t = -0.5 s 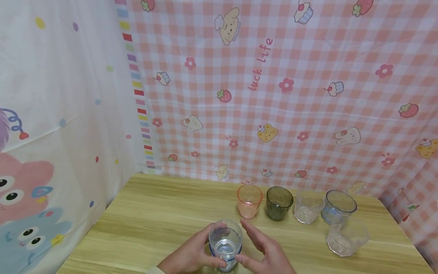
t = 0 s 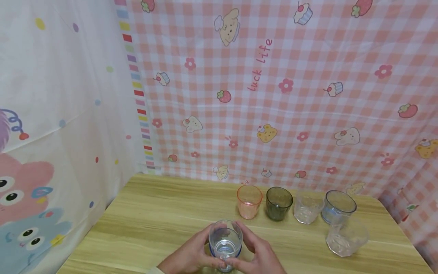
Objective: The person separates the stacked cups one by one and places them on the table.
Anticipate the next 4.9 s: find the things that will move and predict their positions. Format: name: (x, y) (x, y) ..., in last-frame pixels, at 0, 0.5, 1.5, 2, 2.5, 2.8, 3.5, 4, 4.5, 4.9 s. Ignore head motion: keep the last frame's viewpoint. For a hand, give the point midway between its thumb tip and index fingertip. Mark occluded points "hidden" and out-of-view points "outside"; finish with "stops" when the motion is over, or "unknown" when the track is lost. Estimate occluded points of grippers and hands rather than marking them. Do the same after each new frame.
clear plastic cup: (225, 240) (226, 240) (228, 235) (232, 228) (242, 224) (252, 222) (284, 218) (300, 221) (310, 226) (311, 230)
right hand: (229, 233) (229, 233) (231, 229) (234, 221) (245, 217) (255, 214) (284, 210) (300, 213) (310, 216) (312, 219)

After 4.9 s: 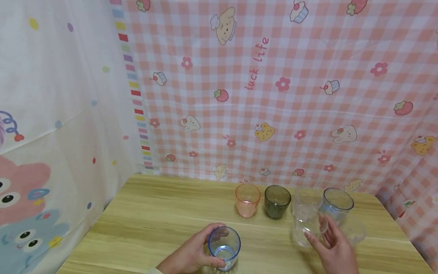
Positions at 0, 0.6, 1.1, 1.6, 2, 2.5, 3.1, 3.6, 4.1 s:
blue-rimmed translucent cup: (224, 248) (224, 248) (224, 248) (225, 248) (229, 244) (242, 238) (263, 234) (273, 230) (275, 229)
left hand: (225, 239) (225, 239) (226, 239) (226, 239) (230, 234) (243, 229) (262, 225) (273, 221) (274, 219)

